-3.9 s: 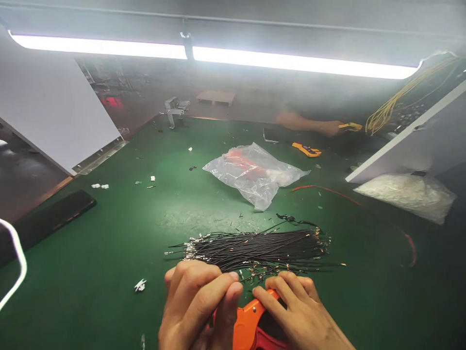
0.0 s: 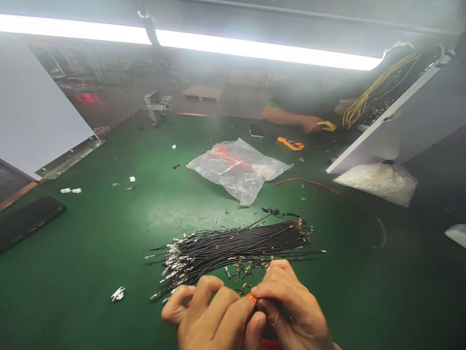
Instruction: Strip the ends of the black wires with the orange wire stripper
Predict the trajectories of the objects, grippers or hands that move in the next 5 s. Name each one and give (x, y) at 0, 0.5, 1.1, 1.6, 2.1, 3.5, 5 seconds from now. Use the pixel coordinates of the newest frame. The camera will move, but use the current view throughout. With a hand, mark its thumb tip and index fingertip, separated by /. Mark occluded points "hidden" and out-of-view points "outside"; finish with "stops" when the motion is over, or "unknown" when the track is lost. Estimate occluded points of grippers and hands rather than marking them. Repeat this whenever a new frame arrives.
black wire with metal terminal: hidden (254, 294) (214, 296) (208, 297) (204, 292) (201, 280) (183, 285)
right hand: (265, 302)/(255, 303) (271, 284)/(259, 284) (276, 284)/(264, 285) (279, 274)/(270, 274) (276, 284)/(265, 286) (274, 321)/(261, 301) (256, 329)/(251, 294)

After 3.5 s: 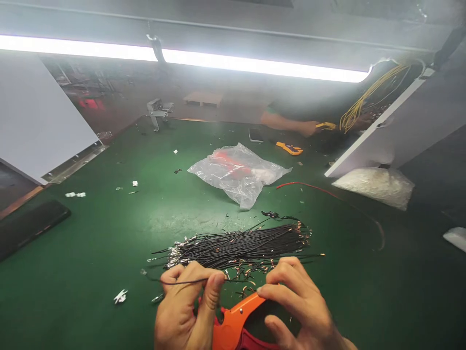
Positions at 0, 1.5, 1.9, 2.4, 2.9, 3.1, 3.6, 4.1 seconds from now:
orange wire stripper: (234, 325) (234, 325) (234, 325) (234, 325) (234, 325) (234, 325) (231, 333) (241, 259)
black wire with metal terminal: (202, 280) (186, 285) (184, 283) (184, 284) (184, 282) (185, 281) (185, 278) hidden
left hand: (220, 276)/(227, 287) (201, 265)/(209, 283) (203, 260)/(209, 276) (203, 262)/(210, 279) (202, 262)/(208, 277) stops
right hand: (272, 320)/(261, 301) (256, 330)/(251, 295) (247, 268)/(236, 269) (255, 265)/(243, 271) (258, 260)/(251, 255) (269, 278)/(270, 282) (258, 318)/(246, 303) (279, 325)/(239, 282)

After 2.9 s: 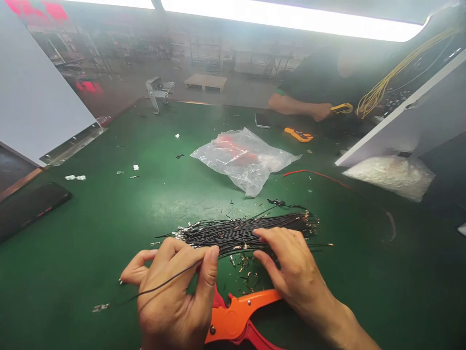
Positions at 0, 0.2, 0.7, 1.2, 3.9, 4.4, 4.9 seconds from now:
orange wire stripper: (234, 317) (234, 317) (237, 320) (258, 249) hidden (257, 277) (257, 275)
black wire with metal terminal: (188, 269) (189, 268) (189, 265) hidden hidden (238, 289) (238, 286)
right hand: (264, 248)/(257, 243) (277, 266)/(277, 270) (263, 303)/(251, 289) (292, 316)/(246, 270) unknown

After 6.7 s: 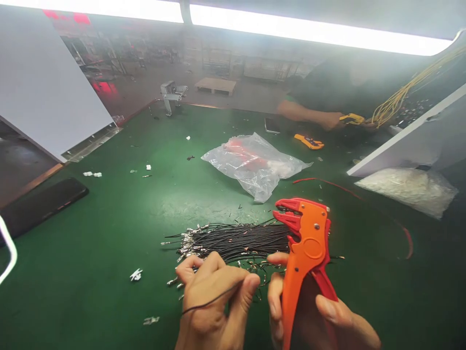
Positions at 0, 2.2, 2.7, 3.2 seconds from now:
orange wire stripper: (308, 253) (289, 255) (305, 253) (302, 255)
black wire with metal terminal: (213, 299) (223, 275) (233, 269) (222, 258)
right hand: (321, 301)/(274, 265) (305, 312)/(260, 281) (320, 314)/(273, 275) (311, 312)/(263, 273)

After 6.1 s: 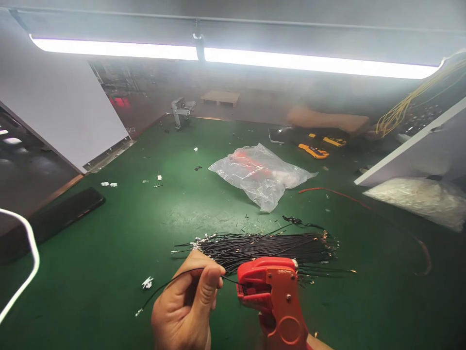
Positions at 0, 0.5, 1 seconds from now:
left hand: (213, 266)/(221, 279) (219, 268)/(225, 287) (216, 266)/(221, 289)

